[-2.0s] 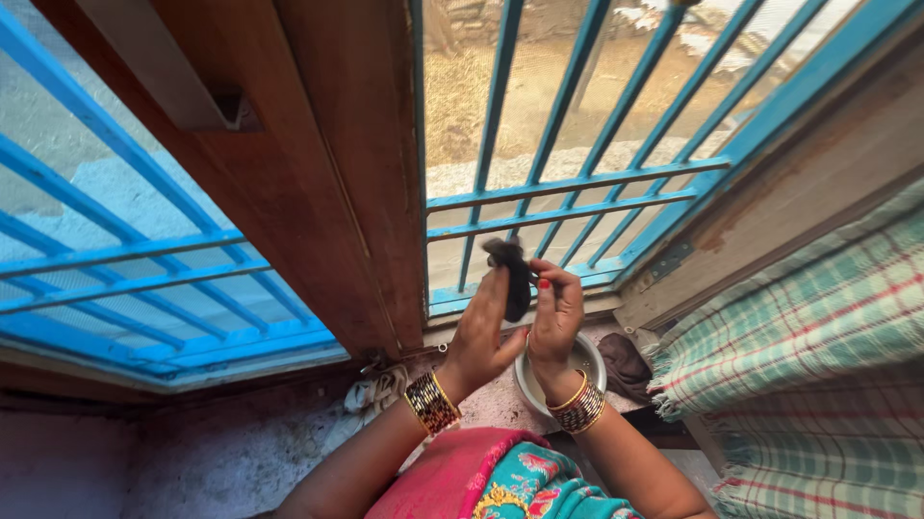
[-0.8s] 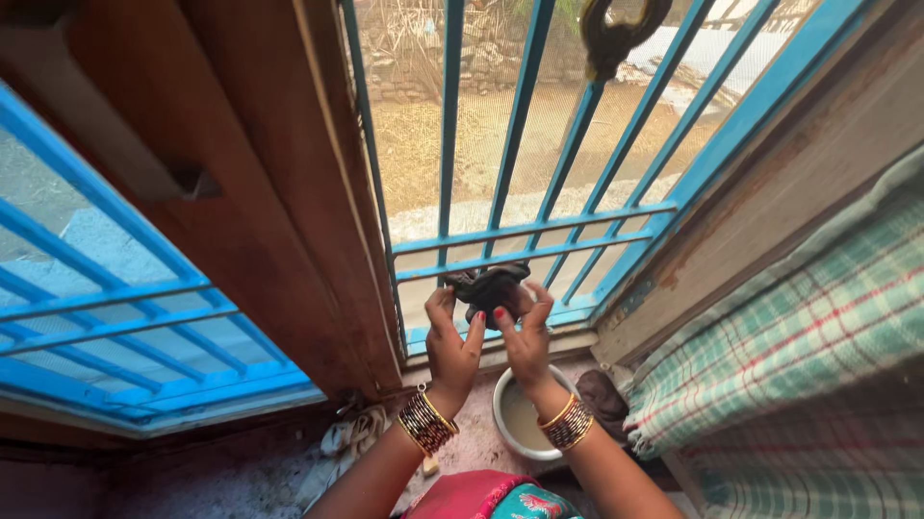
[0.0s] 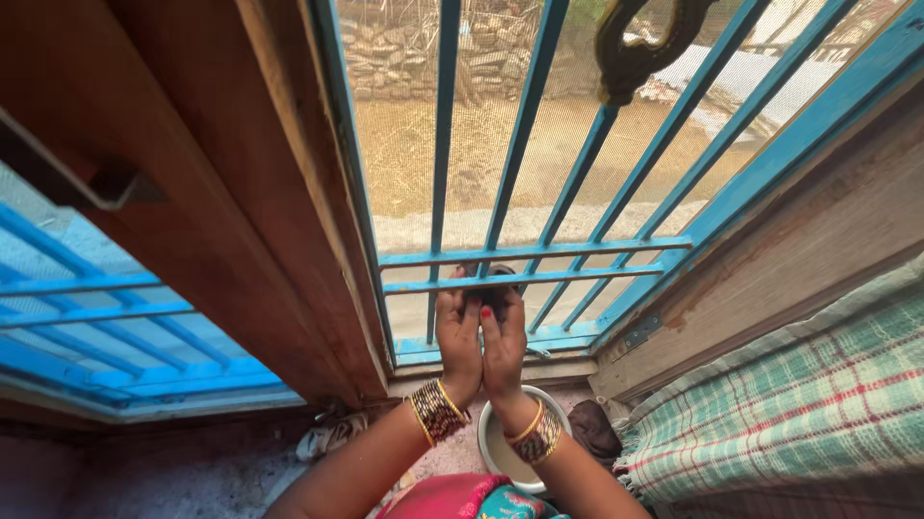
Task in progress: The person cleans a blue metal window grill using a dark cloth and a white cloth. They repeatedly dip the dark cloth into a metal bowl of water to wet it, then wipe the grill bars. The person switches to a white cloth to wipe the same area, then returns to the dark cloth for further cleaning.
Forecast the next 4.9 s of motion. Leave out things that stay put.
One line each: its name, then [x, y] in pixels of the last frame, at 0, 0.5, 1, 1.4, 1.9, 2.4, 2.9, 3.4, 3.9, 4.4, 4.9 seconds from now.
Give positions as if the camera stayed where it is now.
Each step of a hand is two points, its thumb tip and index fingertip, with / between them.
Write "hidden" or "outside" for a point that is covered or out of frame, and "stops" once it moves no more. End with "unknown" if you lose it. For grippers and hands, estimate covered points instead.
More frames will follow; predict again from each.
dark wet cloth: [492, 290] [483, 289] [483, 302] [483, 297] [484, 292] [473, 304] [475, 301] [485, 295] [465, 321] [530, 327] [510, 294]
left hand: [472, 300]/[464, 276] [486, 331]/[478, 280] [469, 343]/[462, 304] [471, 306]/[466, 283] [475, 318]/[467, 273] [467, 334]/[456, 295] [464, 295]/[468, 274] [474, 297]/[470, 287] [459, 346]/[453, 316] [459, 366]/[466, 342] [485, 315]/[473, 274]
right hand: [486, 311]/[497, 284] [513, 320]/[482, 277] [463, 363]/[468, 308] [480, 318]/[486, 288] [510, 315]/[491, 275] [500, 320]/[477, 299] [482, 328]/[484, 287] [486, 299]/[487, 296] [463, 331]/[472, 327] [561, 333]/[568, 313] [520, 283]/[518, 269]

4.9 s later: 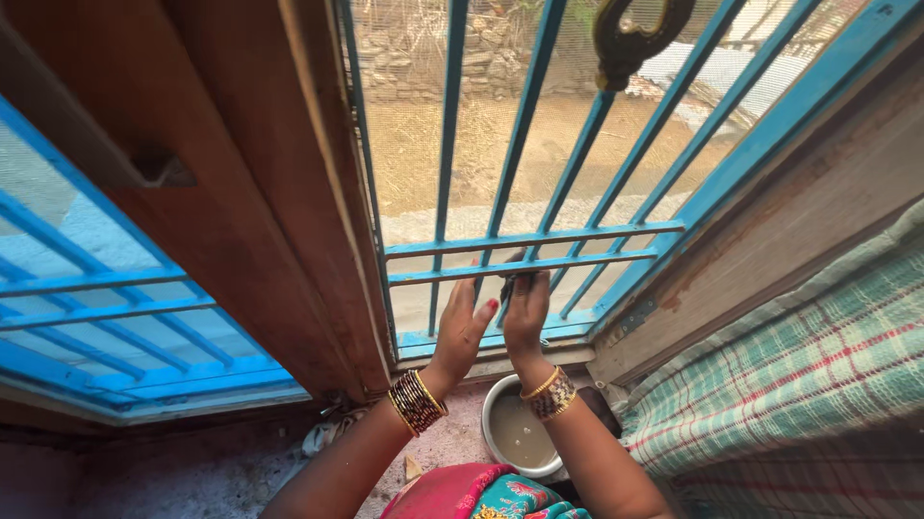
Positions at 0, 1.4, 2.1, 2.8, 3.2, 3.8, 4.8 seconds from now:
dark wet cloth: [513, 285] [513, 311] [493, 307] [500, 312] [575, 310] [552, 274] [536, 290]
right hand: [522, 274]/[519, 261] [510, 309]/[518, 300] [497, 324]/[489, 302] [490, 346]/[488, 326] [604, 320]/[591, 294] [546, 269]/[551, 266] [521, 282]/[531, 283]

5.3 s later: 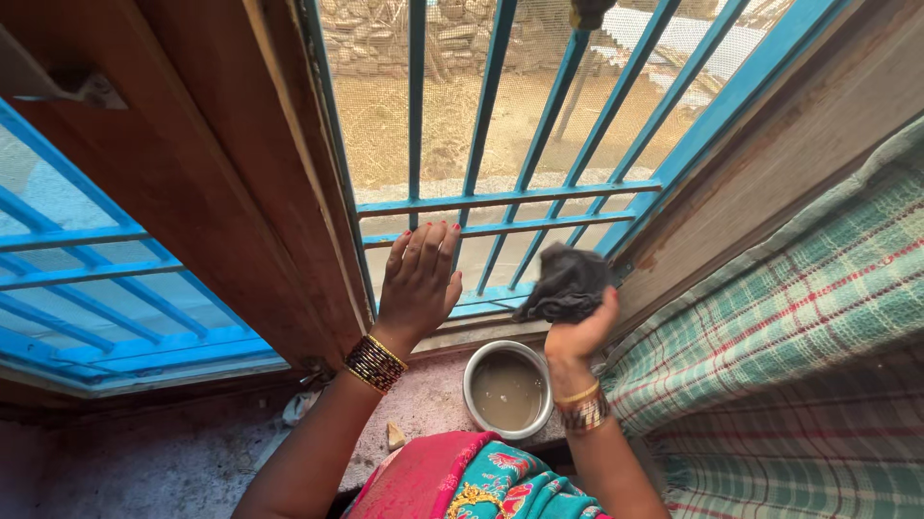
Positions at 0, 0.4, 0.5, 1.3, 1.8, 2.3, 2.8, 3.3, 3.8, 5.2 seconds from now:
dark wet cloth: [567, 284] [570, 239] [570, 235] [554, 257] [506, 349] [504, 370] [493, 370] [495, 371] [497, 367] [500, 363]
right hand: [601, 289]/[593, 267] [581, 228]/[584, 218] [582, 225]/[585, 215] [541, 262]/[571, 251] [511, 363]/[508, 345] [490, 382]/[483, 361] [482, 378]/[497, 363] [502, 365]/[495, 348] [495, 359]/[501, 370] [494, 394]/[490, 367]

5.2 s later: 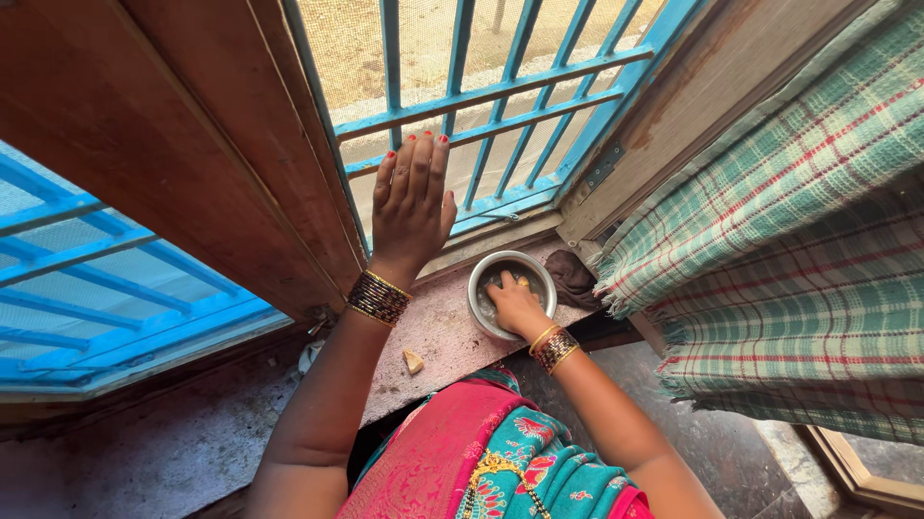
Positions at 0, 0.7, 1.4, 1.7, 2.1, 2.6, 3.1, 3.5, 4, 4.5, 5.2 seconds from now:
dark wet cloth: [498, 287] [523, 303] [517, 278] [517, 280] [524, 275] [522, 293] [528, 290] [519, 292] [513, 281] [539, 288] [520, 306]
right hand: [498, 317]/[489, 293] [519, 289]/[519, 272] [507, 267]/[505, 274] [507, 263]/[512, 290] [561, 249]/[534, 235] [535, 272]/[530, 272] [524, 260]/[517, 262] [520, 253]/[520, 280] [527, 277]/[518, 252] [537, 273]/[541, 250] [516, 273]/[522, 292]

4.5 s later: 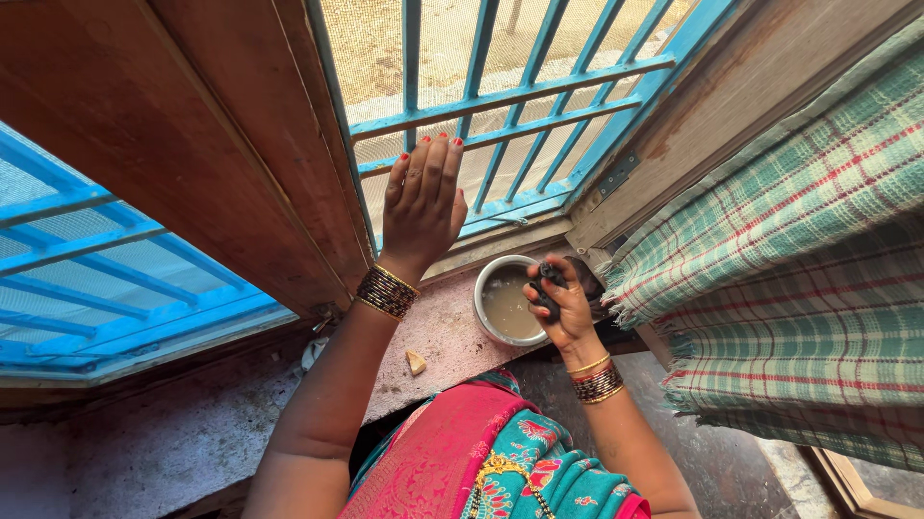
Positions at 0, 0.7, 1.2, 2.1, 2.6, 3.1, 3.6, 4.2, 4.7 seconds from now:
dark wet cloth: [547, 293] [526, 310] [495, 310] [426, 343] [447, 345] [450, 321] [443, 202] [438, 177] [564, 149]
left hand: [455, 190]/[453, 141] [457, 194]/[455, 140] [476, 307]/[459, 258] [399, 337]/[411, 332] [411, 360]/[424, 334] [407, 324]/[411, 288] [369, 269]/[372, 262] [362, 208]/[354, 184] [368, 218]/[364, 198]
right hand: [546, 278]/[551, 255] [523, 277]/[529, 295] [494, 312]/[492, 290] [434, 303]/[440, 288] [479, 336]/[454, 299] [499, 349]/[488, 284] [422, 221]/[415, 203] [431, 190]/[430, 191] [547, 146]/[554, 142]

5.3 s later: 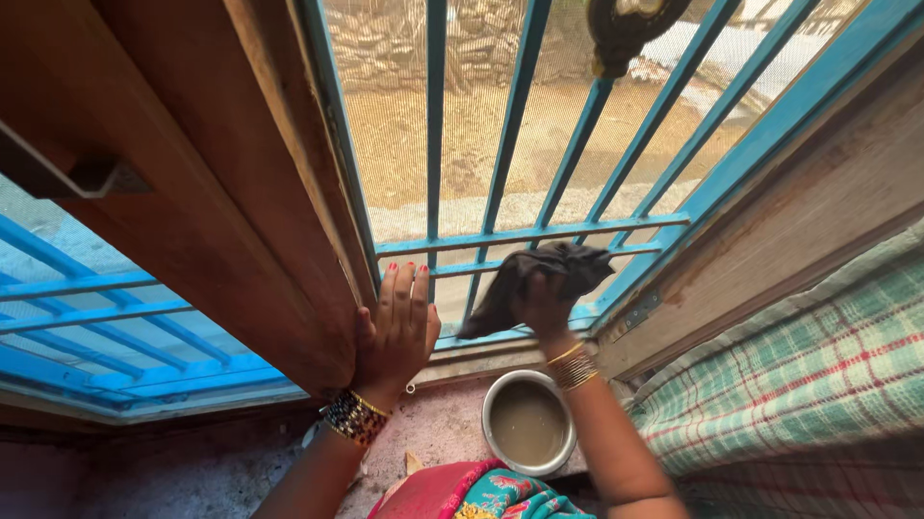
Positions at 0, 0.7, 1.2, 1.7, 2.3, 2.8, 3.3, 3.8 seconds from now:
dark wet cloth: [541, 278] [603, 264] [613, 269] [562, 268] [420, 277] [472, 277] [583, 273] [624, 266]
left hand: [431, 304]/[420, 267] [431, 301]/[423, 264] [450, 309]/[422, 265] [452, 319]/[418, 272] [442, 364]/[441, 352] [412, 320]/[414, 312] [415, 309]/[417, 278] [413, 310]/[412, 292]
right hand: [510, 284]/[528, 265] [480, 273]/[525, 248] [573, 260]/[597, 255] [519, 282]/[531, 260] [403, 308]/[393, 303] [471, 296]/[466, 298] [584, 271]/[580, 275] [634, 267]/[623, 271]

